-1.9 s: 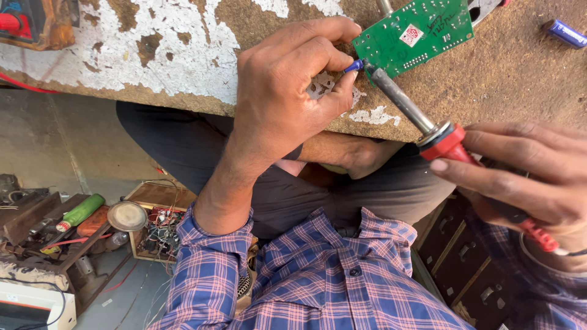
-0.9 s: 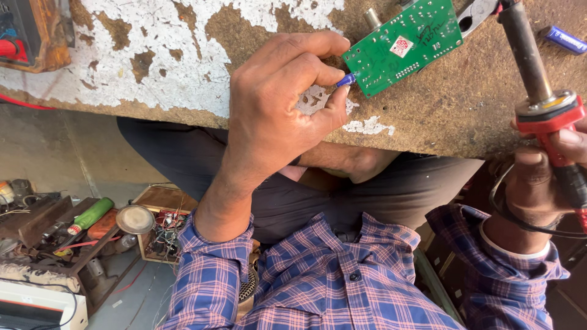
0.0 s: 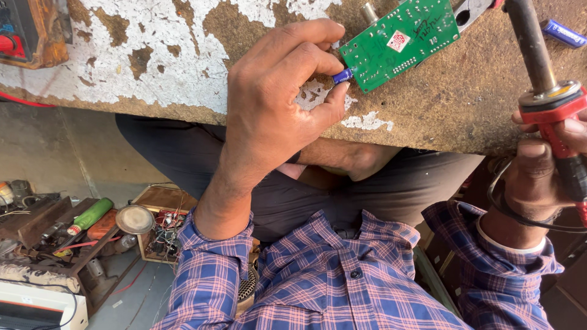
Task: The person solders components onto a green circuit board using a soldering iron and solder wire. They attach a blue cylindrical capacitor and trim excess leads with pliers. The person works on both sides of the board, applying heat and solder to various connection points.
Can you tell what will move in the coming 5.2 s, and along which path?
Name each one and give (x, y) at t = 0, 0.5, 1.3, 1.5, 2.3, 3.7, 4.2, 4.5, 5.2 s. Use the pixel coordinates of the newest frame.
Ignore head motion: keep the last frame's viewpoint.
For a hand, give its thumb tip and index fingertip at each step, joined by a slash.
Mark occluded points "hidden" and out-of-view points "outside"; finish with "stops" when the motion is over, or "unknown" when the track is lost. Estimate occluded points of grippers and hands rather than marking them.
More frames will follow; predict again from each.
red-handled soldering iron: (553, 106) (547, 106) (522, 127) (516, 128) (500, 121) outside outside outside outside
green circuit board with white sticker: (399, 41) (395, 44) (393, 45) (387, 41) (382, 35) (391, 26) (399, 31) (403, 51) hidden
small blue capacitor: (342, 76) (339, 77) (334, 78) (327, 71) (325, 70) (323, 62) (322, 60) (297, 63) (297, 63)
left hand: (343, 84)/(332, 74) (340, 84)/(330, 74) (364, 96)/(348, 38) (354, 88)/(344, 36) (357, 88)/(340, 35) (360, 82)/(356, 7) (367, 90)/(367, 15) (386, 109)/(358, 3) outside
right hand: (524, 145)/(554, 114) (523, 145)/(555, 117) (503, 167)/(532, 144) (498, 167)/(524, 147) (482, 154)/(503, 139) outside outside outside outside

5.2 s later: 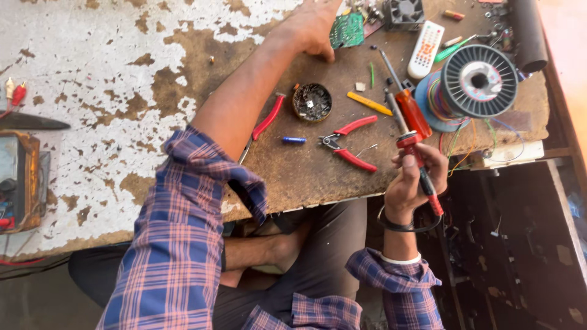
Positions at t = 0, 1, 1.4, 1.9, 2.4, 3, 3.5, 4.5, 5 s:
red-handled soldering iron: (409, 141) (407, 144) (401, 140) (321, 204) (319, 184) (377, 174) (338, 123) (339, 207) (322, 211)
green circuit board with white sticker: hidden (183, 158) (160, 155) stops
green circuit board with ribbon wires: (347, 31) (234, 165) (247, 182) (242, 177) (234, 168) (244, 168) (244, 173) stops
red-handled long-nose pliers: (253, 138) (229, 140) (213, 154) stops
left hand: (330, 56)/(338, 5) (250, 191)/(215, 148) (256, 206)/(227, 164) (254, 206)/(223, 162) (247, 193)/(210, 160) (265, 199)/(221, 159) (273, 214)/(222, 154) (258, 207)/(205, 151) (259, 202)/(211, 154)
right hand: (413, 154)/(422, 143) (411, 159)/(420, 149) (406, 156)/(410, 149) (328, 219)/(340, 200) (311, 216)/(324, 179) (377, 201)/(393, 179) (357, 148)/(357, 133) (352, 215)/(358, 206) (330, 228)/(334, 215)

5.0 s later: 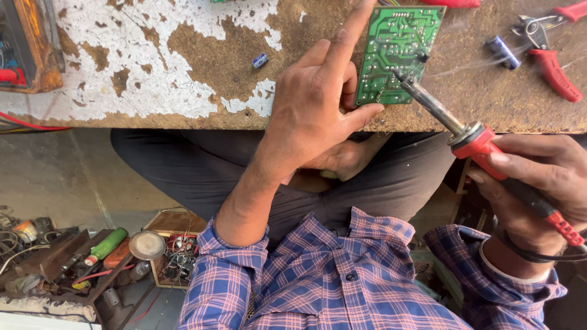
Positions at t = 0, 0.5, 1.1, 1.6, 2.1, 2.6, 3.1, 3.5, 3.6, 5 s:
red-handled soldering iron: (474, 143) (471, 141) (471, 141) (469, 139) (463, 141) (472, 134) (492, 115) (492, 139) (487, 138) (494, 130)
left hand: (383, 104)/outside (384, 108)/(363, 5) (385, 110)/outside (384, 106)/outside (385, 103)/outside (384, 103)/outside (383, 106)/outside (383, 107)/outside (384, 107)/outside (381, 105)/(361, 20)
right hand: (474, 169)/(499, 156) (472, 169)/(492, 155) (477, 165)/(489, 141) (463, 170)/(482, 155) (460, 174)/(481, 153) (476, 165)/(498, 151) (517, 137)/(523, 124) (512, 162)/(526, 146) (503, 162)/(517, 149) (509, 162)/(521, 145)

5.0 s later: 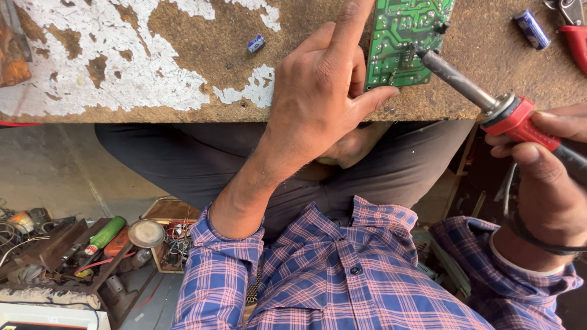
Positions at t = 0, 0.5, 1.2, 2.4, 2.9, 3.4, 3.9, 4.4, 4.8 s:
red-handled soldering iron: (511, 117) (514, 108) (505, 127) (505, 122) (510, 130) (502, 124) (517, 111) (530, 109) outside
left hand: (392, 91)/outside (391, 89)/outside (395, 92)/outside (389, 93)/outside (390, 94)/outside (390, 93)/outside (393, 95)/(374, 1) (392, 91)/outside (394, 93)/outside
right hand: (527, 152)/(539, 133) (540, 139)/(551, 121) (522, 157)/(532, 139) (521, 156)/(534, 144) (530, 156)/(535, 144) (526, 152)/(530, 143) (553, 142)/(541, 129) (556, 139)/(555, 120) outside

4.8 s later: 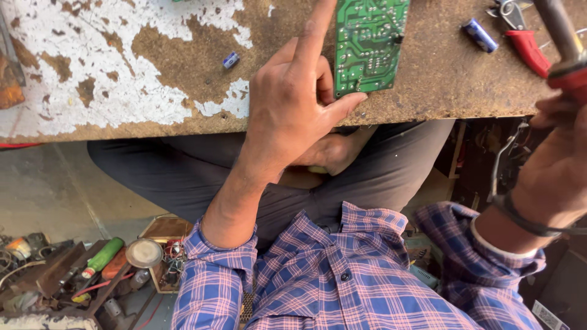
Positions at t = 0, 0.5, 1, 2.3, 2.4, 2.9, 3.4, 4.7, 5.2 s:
red-handled soldering iron: (571, 77) (561, 74) (551, 71) (460, 104) (467, 98) (471, 102) (448, 116) (442, 115) (553, 54)
green circuit board with ribbon wires: (370, 44) (362, 35) (366, 31) (366, 42) (364, 44) (361, 47) (360, 49) (360, 47) (362, 36)
left hand: (362, 95)/outside (364, 96)/outside (364, 91)/outside (360, 94)/(320, 3) (359, 95)/(319, 3) (358, 94)/(313, 4) (359, 92)/(313, 4) (359, 92)/outside (363, 96)/outside
right hand: (571, 114)/(555, 100) (578, 26)/(569, 18) (541, 85)/(548, 67) (468, 135)/(485, 122) (484, 130)/(492, 117) (485, 137)/(498, 119) (446, 151)/(470, 137) (438, 149)/(461, 133) (548, 92)/(553, 61)

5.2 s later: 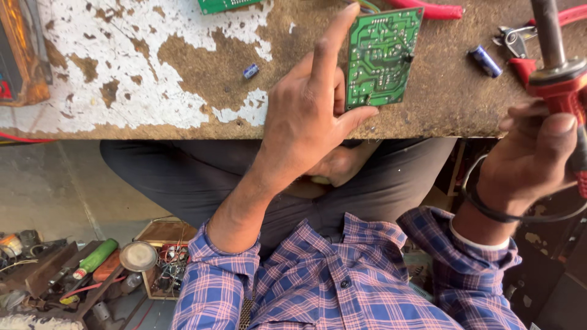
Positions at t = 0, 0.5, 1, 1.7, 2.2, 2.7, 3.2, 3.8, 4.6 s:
red-handled soldering iron: (559, 82) (531, 63) (555, 95) (578, 121) (540, 52) (536, 55) (536, 71) (535, 68) (519, 99)
green circuit board with ribbon wires: (382, 59) (381, 47) (382, 82) (399, 101) (382, 57) (380, 36) (376, 53) (366, 18) (352, 31)
left hand: (378, 112)/(347, 10) (378, 103)/outside (382, 127)/(340, 36) (395, 145)/(359, 59) (379, 109)/(345, 19) (369, 95)/outside (348, 76)/(333, 33) (322, 47)/(310, 21) (335, 79)/outside
right hand: (554, 118)/(559, 89) (549, 93)/(555, 76) (573, 124)/(583, 97) (582, 149)/outside (555, 79)/(558, 64) (557, 78)/(560, 70) (555, 104)/(550, 77) (554, 100)/(526, 87) (550, 120)/(517, 95)

